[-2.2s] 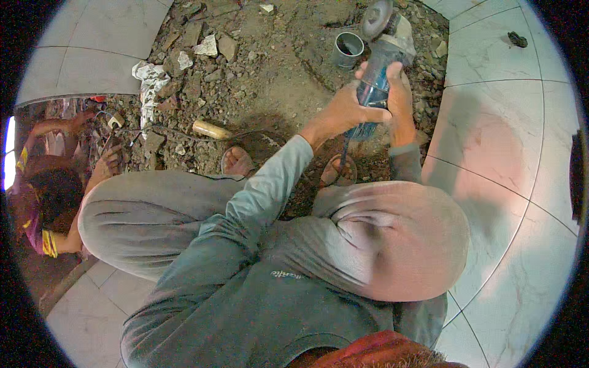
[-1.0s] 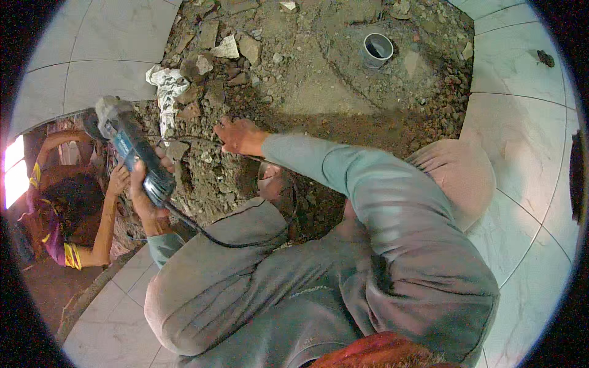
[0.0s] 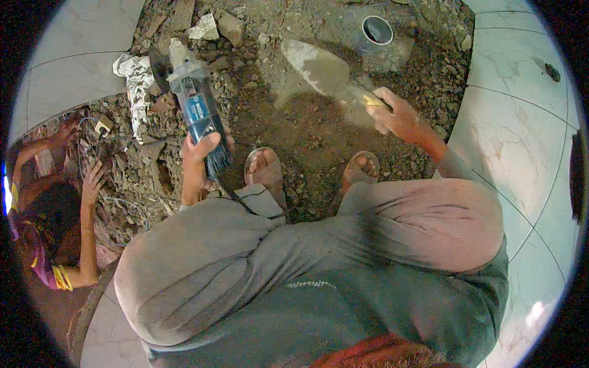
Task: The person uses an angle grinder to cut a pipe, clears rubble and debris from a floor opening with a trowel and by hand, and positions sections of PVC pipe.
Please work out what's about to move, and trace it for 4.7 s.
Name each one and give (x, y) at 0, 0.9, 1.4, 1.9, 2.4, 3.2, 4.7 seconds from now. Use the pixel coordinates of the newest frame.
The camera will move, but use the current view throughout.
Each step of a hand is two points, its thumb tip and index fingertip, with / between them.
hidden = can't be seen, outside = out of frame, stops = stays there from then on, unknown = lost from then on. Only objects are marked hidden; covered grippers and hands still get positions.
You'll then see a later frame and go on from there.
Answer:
blue Bosch angle grinder: (195, 103) (199, 113) (194, 117) (199, 115) (192, 112) (199, 116) (202, 110)
wooden-handled trowel: (329, 75) (343, 41) (364, 56) (354, 58) (339, 43) (353, 52) (322, 9)
left hand: (217, 135)/(218, 129) (222, 150)/(217, 139) (219, 151)/(212, 138) (225, 151)/(215, 137) (223, 148)/(214, 135) (224, 156)/(219, 141) (227, 153)/(221, 136)
right hand: (372, 113)/(370, 106) (346, 76)/(352, 67) (370, 95)/(377, 80) (353, 89)/(356, 80) (344, 92)/(342, 71) (347, 84)/(357, 72) (317, 43)/(323, 33)

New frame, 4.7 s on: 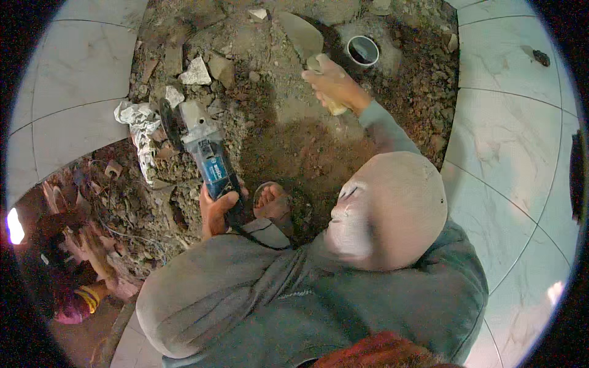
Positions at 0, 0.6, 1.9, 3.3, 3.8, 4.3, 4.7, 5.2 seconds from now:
blue Bosch angle grinder: (208, 156) (221, 150) (236, 150) (245, 126) (324, 83) (339, 88) (338, 85) (213, 133)
wooden-handled trowel: (307, 46) (338, 35) (381, 31) (152, 136) stops
left hand: (236, 195)/(229, 177) (244, 192)/(233, 173) (263, 191)/(248, 173) (263, 162)/(254, 148) (294, 139)/(291, 138) (296, 158)/(294, 150) (297, 160)/(295, 154) (248, 160)/(241, 138)
right hand: (307, 78)/(313, 66) (358, 27)/(348, 21) (398, 31)/(397, 25) (257, 92)/(242, 93) (307, 89)/(320, 73) (327, 86)/(344, 79) (326, 85)/(346, 76) (213, 132)/(208, 116)

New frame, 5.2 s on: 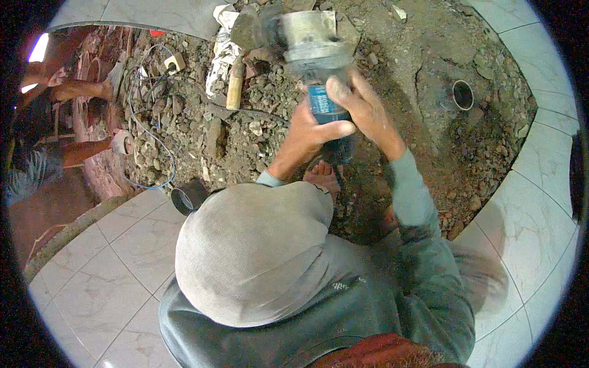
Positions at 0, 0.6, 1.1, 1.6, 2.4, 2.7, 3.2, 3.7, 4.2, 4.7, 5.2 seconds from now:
blue Bosch angle grinder: (322, 81) (173, 147) (228, 100) (253, 100) (277, 97) (277, 96) (281, 100) (290, 103) (294, 102) (295, 104) (300, 106)
wooden-handled trowel: (243, 48) (241, 43) (344, 42) (457, 74) (444, 66) (439, 69) (435, 65) (439, 73) (437, 81) (447, 105) (448, 107)
left hand: (346, 124)/(340, 102) (195, 163)/(194, 130) (254, 140)/(251, 102) (281, 145)/(270, 106) (300, 144)/(293, 117) (296, 141)/(289, 117) (301, 144)/(294, 123) (314, 149)/(304, 127) (318, 151)/(308, 128) stops
right hand: (326, 80)/(322, 64) (227, 81)/(230, 75) (473, 67)/(473, 67) (478, 73)/(480, 71) (469, 72)/(474, 75) (465, 61)/(470, 66) (450, 73)/(455, 74) (456, 89)/(460, 88) (460, 90)/(465, 92) (463, 93)/(474, 101) (457, 100)/(461, 98)

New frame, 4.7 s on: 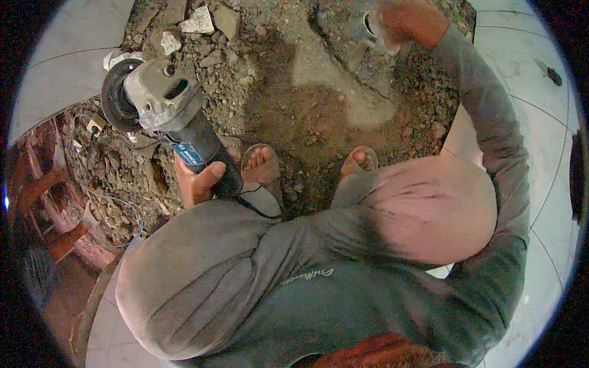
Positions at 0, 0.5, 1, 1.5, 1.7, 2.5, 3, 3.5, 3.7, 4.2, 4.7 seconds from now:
blue Bosch angle grinder: (181, 124) (191, 121) (192, 121) (201, 116) (198, 121) (196, 120) (204, 119) (203, 118) (201, 123) (206, 108) (182, 127)
wooden-handled trowel: (365, 44) (369, 45) (378, 70) (354, 51) (379, 58) (348, 17) outside outside outside (416, 1) (194, 49)
left hand: (218, 161)/(209, 135) (226, 160)/(214, 137) (225, 164)/(216, 141) (231, 159)/(222, 132) (230, 162)/(221, 137) (230, 162)/(220, 134) (233, 163)/(222, 136) (234, 164)/(223, 136) (231, 159)/(214, 137) (231, 149)/(225, 125) (226, 167)/(216, 135)
right hand: (380, 25)/(397, 29) (377, 34)/(382, 31) (398, 61)/(392, 55) (378, 70)/(376, 60) (394, 63)/(386, 51) (387, 36)/(382, 27) (409, 5)/outside outside outside (452, 25)/(446, 11) (251, 77)/(244, 70)

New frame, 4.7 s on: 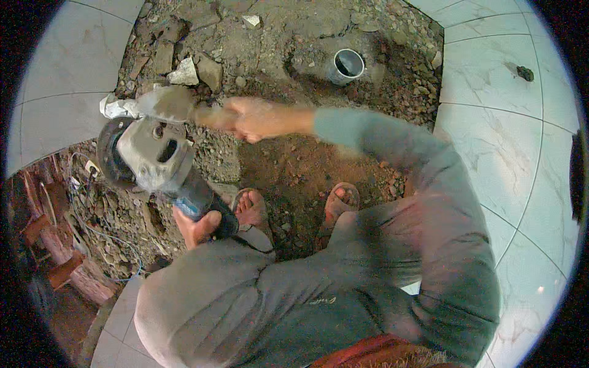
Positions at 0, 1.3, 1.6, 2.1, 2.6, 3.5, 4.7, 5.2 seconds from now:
blue Bosch angle grinder: (175, 179) (168, 183) (167, 185) (165, 192) (164, 184) (170, 172) (173, 180) (173, 180)
wooden-handled trowel: (179, 107) (200, 117) stops
flat grey concrete slab: (333, 20) (333, 20) (333, 20) (311, 19) (200, 6) stops
left hand: (215, 215)/(205, 185) (199, 212)/(187, 196) (197, 215)/(185, 196) (195, 219)/(183, 202) (193, 213)/(183, 195) (196, 204)/(191, 188) (198, 210)/(190, 193) (201, 213)/(193, 195)
right hand: (232, 131)/(225, 124) (338, 9)/(340, 17) (335, 16)/(341, 13) (325, 15)/(337, 9) outside (297, 36)/(311, 32) (304, 15)/(303, 16) (295, 50)/(306, 43)

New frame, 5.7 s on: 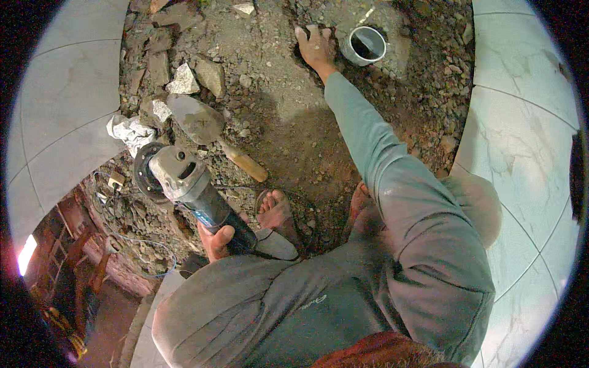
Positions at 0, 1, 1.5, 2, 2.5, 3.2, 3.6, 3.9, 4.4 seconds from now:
blue Bosch angle grinder: (195, 195) (199, 191) (196, 185) (200, 189) (199, 208) (189, 199) (191, 201) (192, 195) (200, 197)
brownish rubble chunk: hidden hidden (315, 57) (321, 52) (308, 20) (128, 65) (128, 65) (128, 65) hidden
left hand: (227, 227)/(220, 202) (230, 223)/(217, 197) (225, 214)/(220, 193) (229, 222)/(219, 198) (228, 240)/(218, 213) (224, 230)/(213, 210) (221, 232)/(212, 208) (226, 233)/(219, 206) (230, 229)/(224, 200)
right hand: (297, 31)/(310, 25) (307, 31)/(318, 23) (299, 33)/(318, 25) (301, 56)/(318, 38) (301, 12)/(316, 9) (297, 27)/(304, 25) (306, 47)/(306, 40) (314, 63)/(319, 61) (383, 108)/(379, 106)

